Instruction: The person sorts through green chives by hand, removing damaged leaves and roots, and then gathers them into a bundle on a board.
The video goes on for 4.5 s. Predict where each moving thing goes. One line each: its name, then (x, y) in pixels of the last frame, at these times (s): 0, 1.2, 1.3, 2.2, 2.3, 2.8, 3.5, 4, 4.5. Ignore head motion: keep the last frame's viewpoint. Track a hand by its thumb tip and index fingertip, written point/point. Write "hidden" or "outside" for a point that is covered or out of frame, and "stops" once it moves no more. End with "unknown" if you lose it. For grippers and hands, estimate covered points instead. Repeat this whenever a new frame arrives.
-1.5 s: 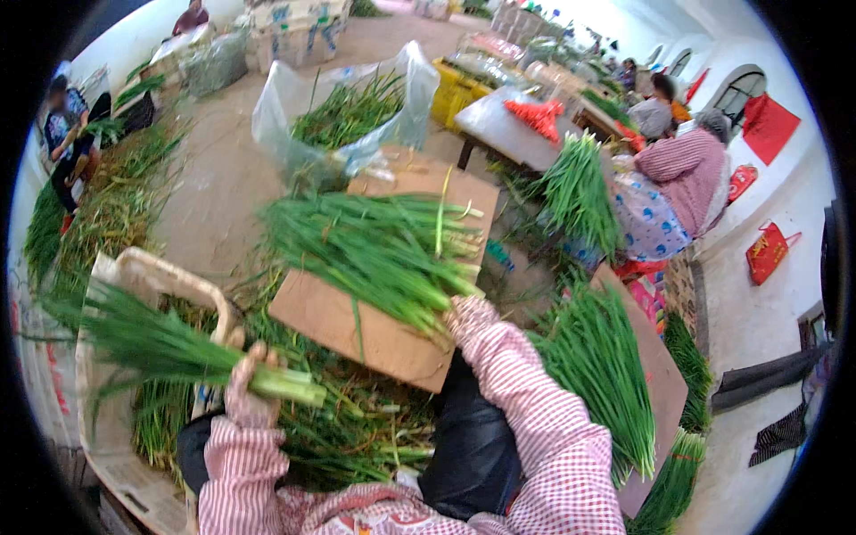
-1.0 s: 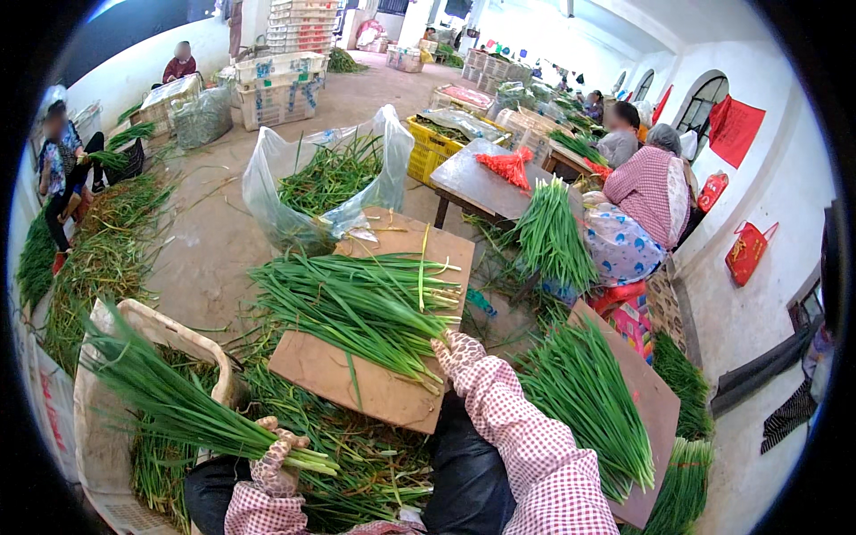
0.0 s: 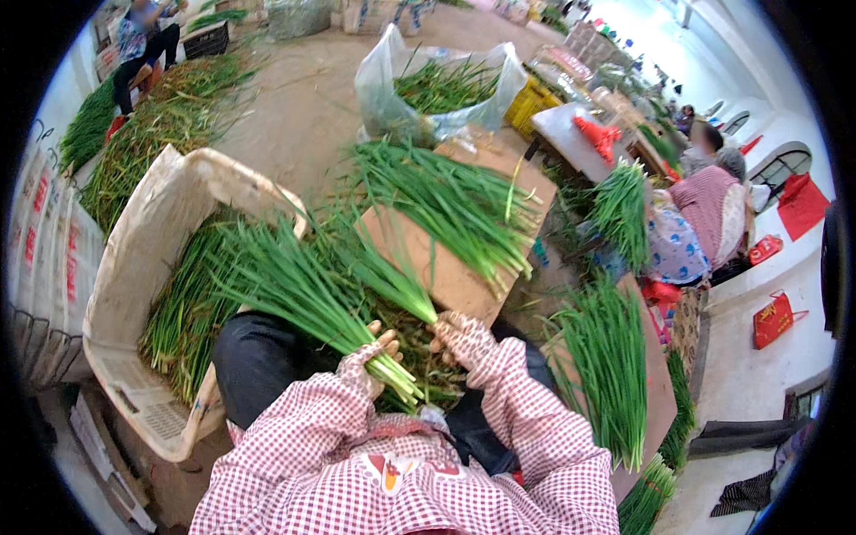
large bunch of green chives: (314, 310) (310, 286) (300, 283) (356, 281) (358, 283) (328, 287) (346, 222) (344, 299) (353, 300)
small handful of green chives: hidden (453, 227) (457, 226) (402, 327) (405, 333) (393, 317) (408, 279) (414, 265) hidden
left hand: (378, 342)/(374, 325) (339, 307)/(341, 287) (342, 308)/(340, 286) (388, 328)/(392, 300) (393, 331)/(397, 303) (365, 308)/(359, 285) (384, 253)/(379, 225) (384, 333)/(379, 322) (375, 335)/(382, 319)
right hand: (438, 325)/(433, 326) (494, 265)/(501, 263) (499, 256)/(501, 252) (434, 385)/(430, 378) (428, 368)/(430, 354) (431, 321)/(423, 316) (443, 346)/(417, 332) (438, 340)/(450, 323) (397, 408)/(394, 379)

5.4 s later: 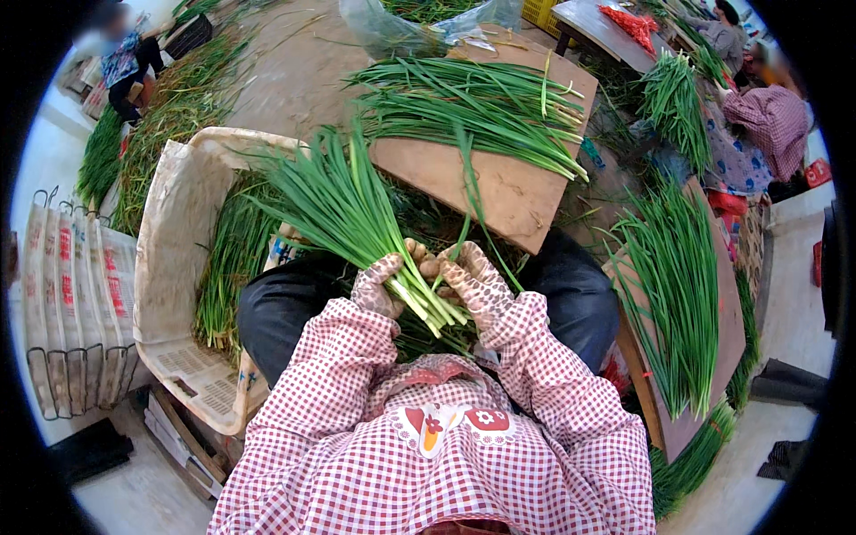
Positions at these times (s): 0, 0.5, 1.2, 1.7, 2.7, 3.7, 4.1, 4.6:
large bunch of green chives: (365, 234) (290, 205) (414, 200) (423, 192) (405, 201) (295, 198) (494, 170) (611, 111)
left hand: (395, 261)/(410, 238) (340, 232)/(338, 200) (434, 248)/(442, 244) (449, 252)/(446, 237) (441, 294)/(436, 271) (345, 250)/(344, 220) (446, 285)/(425, 233) (487, 235)/(484, 183)
right hand: (443, 265)/(441, 259) (490, 318)/(498, 306) (475, 277)/(468, 277) (443, 288)/(443, 279) (476, 98)/(472, 105) (441, 281)/(443, 252) (425, 232)/(433, 225) (521, 157)/(533, 138)

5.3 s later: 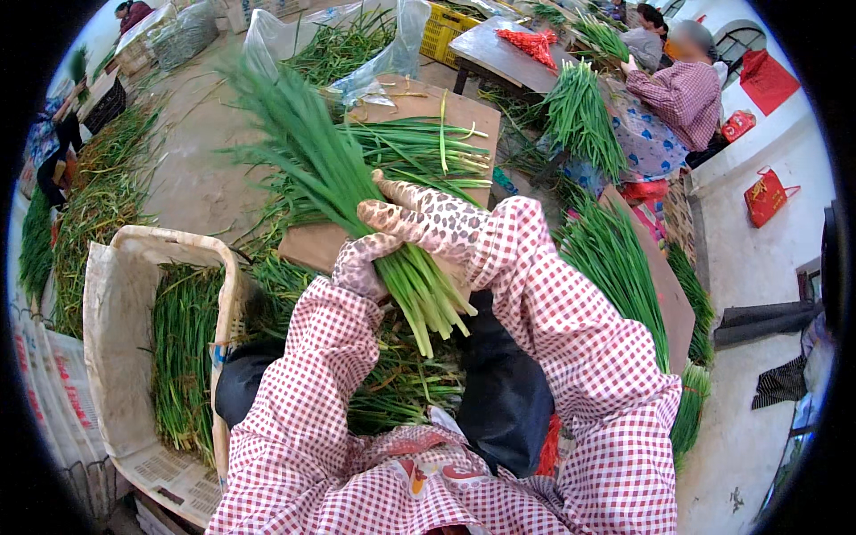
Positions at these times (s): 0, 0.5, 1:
large bunch of green chives: (345, 191) (323, 291) (292, 352)
left hand: (393, 236)/(401, 209) (339, 336)/(346, 233) (293, 398)/(296, 319)
right hand: (375, 201)/(386, 179) (493, 381)/(466, 329) (422, 448)/(404, 394)

